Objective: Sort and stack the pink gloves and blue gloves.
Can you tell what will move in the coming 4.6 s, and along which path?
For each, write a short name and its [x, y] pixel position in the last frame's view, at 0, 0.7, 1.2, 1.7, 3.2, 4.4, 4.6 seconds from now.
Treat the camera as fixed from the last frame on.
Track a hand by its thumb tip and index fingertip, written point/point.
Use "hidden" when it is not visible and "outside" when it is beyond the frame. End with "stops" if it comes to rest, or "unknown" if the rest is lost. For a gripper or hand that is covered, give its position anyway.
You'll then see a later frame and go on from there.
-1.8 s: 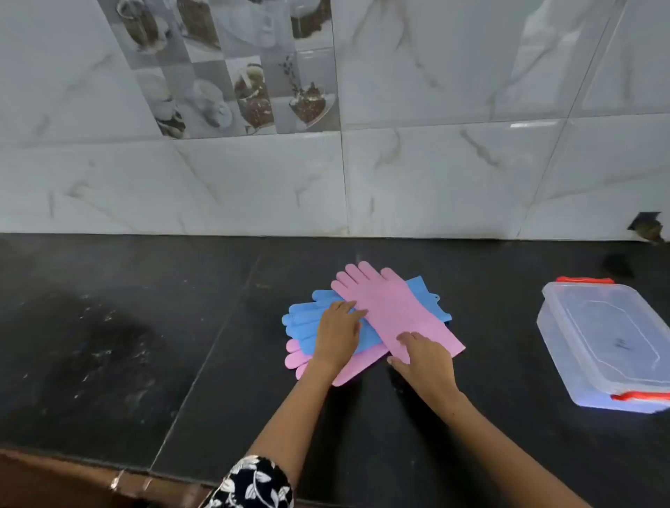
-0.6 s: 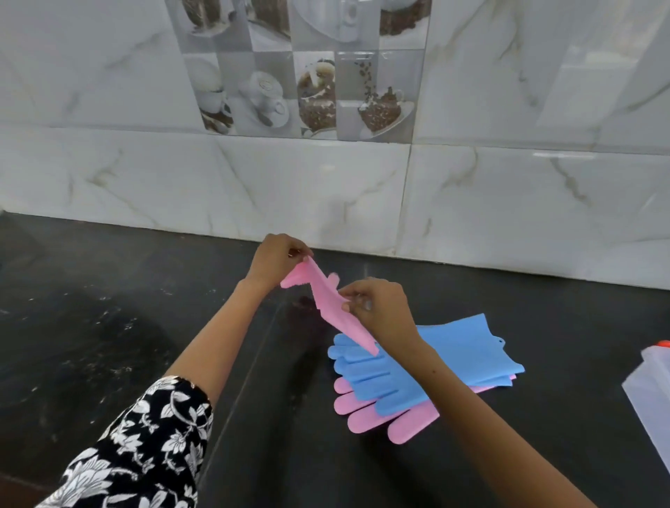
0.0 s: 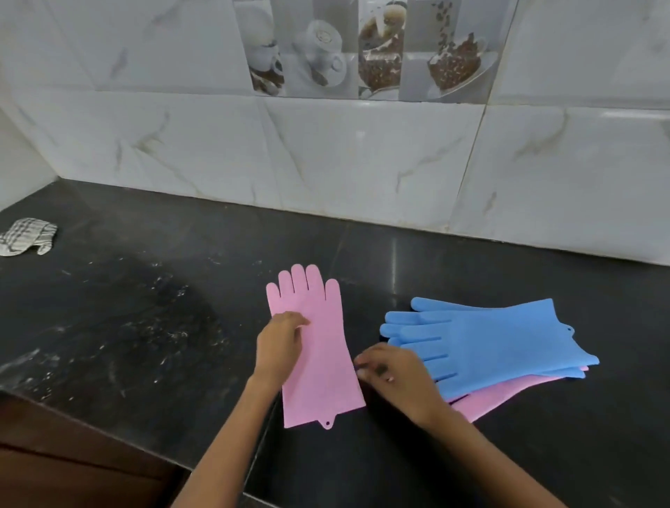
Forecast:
pink rubber glove: [316, 351] [303, 331] stops
pink rubber glove: [487, 399] [487, 399] [487, 399] [487, 399] [482, 398] [429, 340] [458, 368]
blue rubber glove: [487, 344] [486, 346] [466, 330] [316, 346] stops
blue rubber glove: [440, 305] [440, 305] [440, 305] [440, 305] [513, 364] [477, 370] [524, 382]
left hand: [295, 326]/[306, 320] [415, 331]/[403, 316] [402, 335]/[399, 328] [306, 409]/[303, 410] [437, 366]/[455, 344] [425, 353]/[425, 344] [423, 351]/[422, 340]
right hand: [358, 371]/[353, 363] [516, 333]/[503, 304] [499, 283]/[488, 286] [308, 309]/[299, 301] [548, 419]/[539, 420] [500, 343]/[502, 345] [547, 353]/[548, 352]

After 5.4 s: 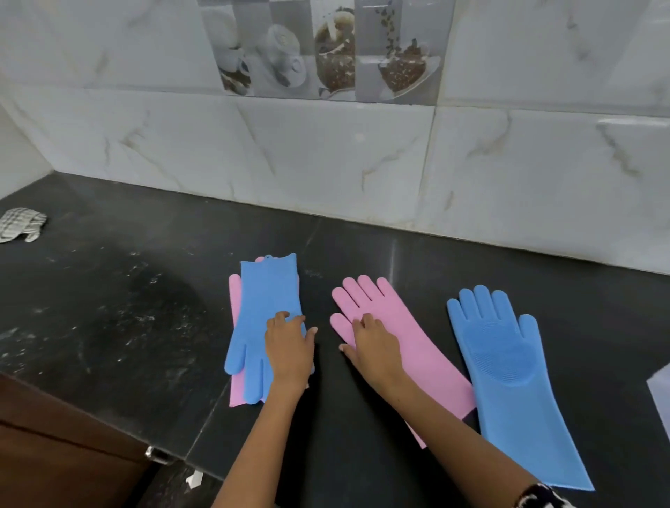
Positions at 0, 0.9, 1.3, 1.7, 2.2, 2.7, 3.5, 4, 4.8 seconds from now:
pink rubber glove: [408, 351] [283, 330] [298, 326] stops
blue rubber glove: [264, 319] [220, 297] [304, 279] [381, 334] [418, 371] [418, 373] [415, 365] stops
blue rubber glove: [513, 385] [513, 385] [513, 385] [513, 385] [513, 385] [510, 380] [515, 387] [435, 346] [371, 361]
left hand: [311, 321]/[300, 312] [210, 261]/[228, 253] [277, 246]/[304, 253] [390, 275]/[411, 286] [386, 327]/[390, 317] [393, 344]/[394, 334] [472, 346]/[477, 331] [394, 292]/[403, 265] [338, 330]/[343, 310]
right hand: [343, 341]/[356, 328] [272, 265]/[270, 276] [333, 266]/[331, 238] [411, 330]/[409, 332] [452, 389]/[458, 402] [480, 366]/[493, 361] [555, 392]/[550, 383] [472, 337]/[467, 330] [403, 407]/[420, 425]

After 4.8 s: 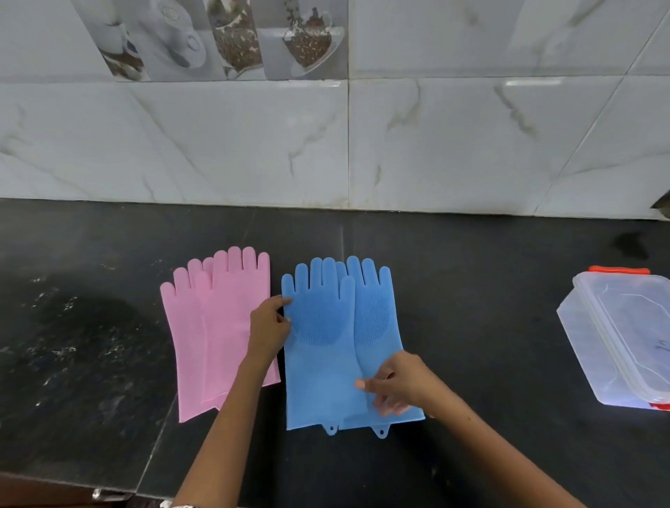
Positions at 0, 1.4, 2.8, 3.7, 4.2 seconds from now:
blue rubber glove: [376, 335] [469, 358] [457, 351] [460, 351] [463, 353]
blue rubber glove: [322, 344] [346, 352] [370, 346] [367, 348] [348, 346]
left hand: [286, 320]/[288, 299] [456, 354]/[457, 352] [336, 359]/[335, 341] [335, 362]/[334, 341] [402, 421]/[399, 373]
right hand: [355, 381]/[374, 394] [490, 331]/[500, 326] [447, 376]/[458, 355] [448, 370]/[454, 342] [452, 407]/[457, 367]

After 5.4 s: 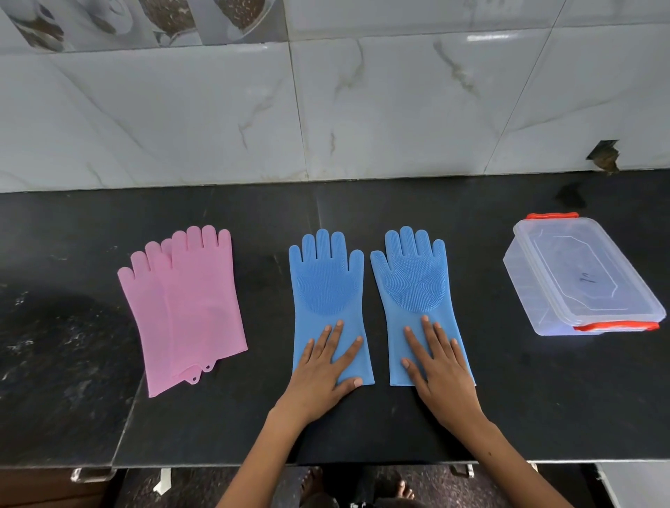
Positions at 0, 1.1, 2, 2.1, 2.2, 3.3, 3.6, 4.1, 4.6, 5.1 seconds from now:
blue rubber glove: [419, 306] [414, 304] [331, 318] [331, 317] [331, 314] [330, 311] [333, 312] [328, 311] stops
left hand: [359, 375]/[360, 332] [466, 337]/[455, 330] [299, 350]/[299, 347] [300, 349]/[299, 346] [307, 343]/[303, 345] [303, 348]/[299, 351] [300, 347]/[299, 351] [297, 345]/[297, 352] [294, 353]/[293, 355] [297, 359]/[291, 353]
right hand: [406, 357]/[411, 323] [439, 272]/[447, 272] [299, 260]/[309, 262] [302, 262]/[313, 271] [327, 261]/[333, 259] [305, 244]/[308, 233] [300, 240]/[302, 228] [287, 235]/[288, 233] [313, 252]/[311, 243] [355, 342]/[361, 338]

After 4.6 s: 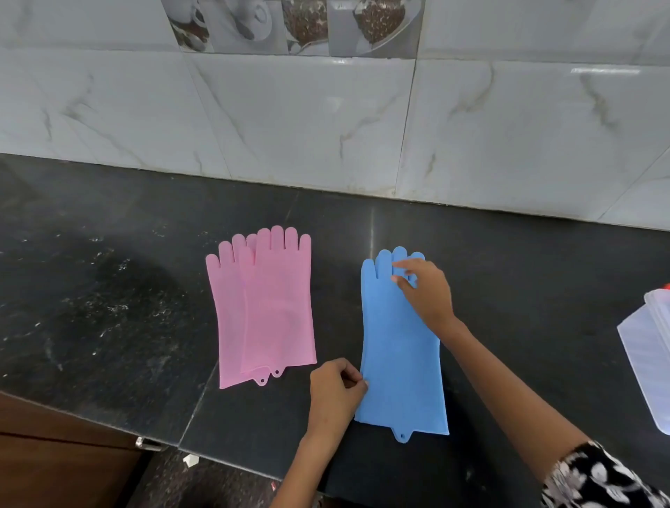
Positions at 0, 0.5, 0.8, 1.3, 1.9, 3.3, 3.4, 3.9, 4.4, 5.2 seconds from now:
blue rubber glove: [401, 341] [401, 339] [401, 339] [402, 339] [402, 340] [403, 303] [403, 304] [404, 305] [396, 305] [398, 303]
left hand: [365, 380]/[364, 382] [366, 386]/[361, 379] [370, 390]/[363, 383] [355, 348]/[382, 331] [349, 352]/[378, 339] [368, 323]/[369, 344] [376, 331]/[376, 341] [376, 320]/[371, 334] [375, 320]/[369, 331] [386, 311]/[379, 280]
right hand: [397, 276]/[396, 266] [431, 385]/[438, 381] [440, 385]/[439, 381] [454, 358]/[432, 340] [444, 370]/[430, 354] [437, 333]/[436, 337] [438, 333]/[436, 336] [438, 339]/[439, 337] [393, 316]/[391, 288] [411, 318]/[424, 284]

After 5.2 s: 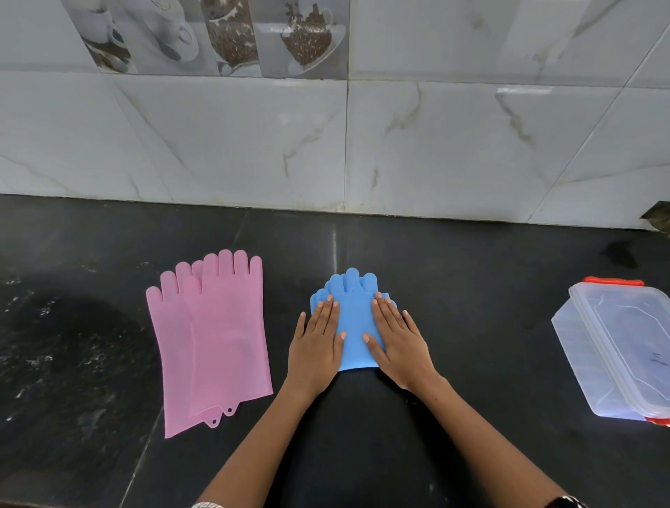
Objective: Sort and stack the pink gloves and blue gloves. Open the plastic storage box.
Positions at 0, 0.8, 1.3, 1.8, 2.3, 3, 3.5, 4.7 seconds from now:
clear plastic box with red latches: [619, 349] [619, 349] [625, 346] [516, 332] [511, 336] [502, 341] [503, 355] [509, 376]
left hand: [341, 329]/[332, 298] [478, 325]/[484, 305] [612, 347]/[616, 333] [579, 382]/[548, 352] [562, 381]/[558, 346] [494, 330]/[470, 301] [476, 333]/[494, 341] [447, 368]/[457, 364]
right hand: [366, 333]/[377, 298] [509, 328]/[510, 315] [608, 371]/[619, 348] [612, 396]/[580, 370] [627, 342]/[615, 369] [605, 348]/[604, 321] [619, 372]/[614, 338] [544, 436]/[510, 327]

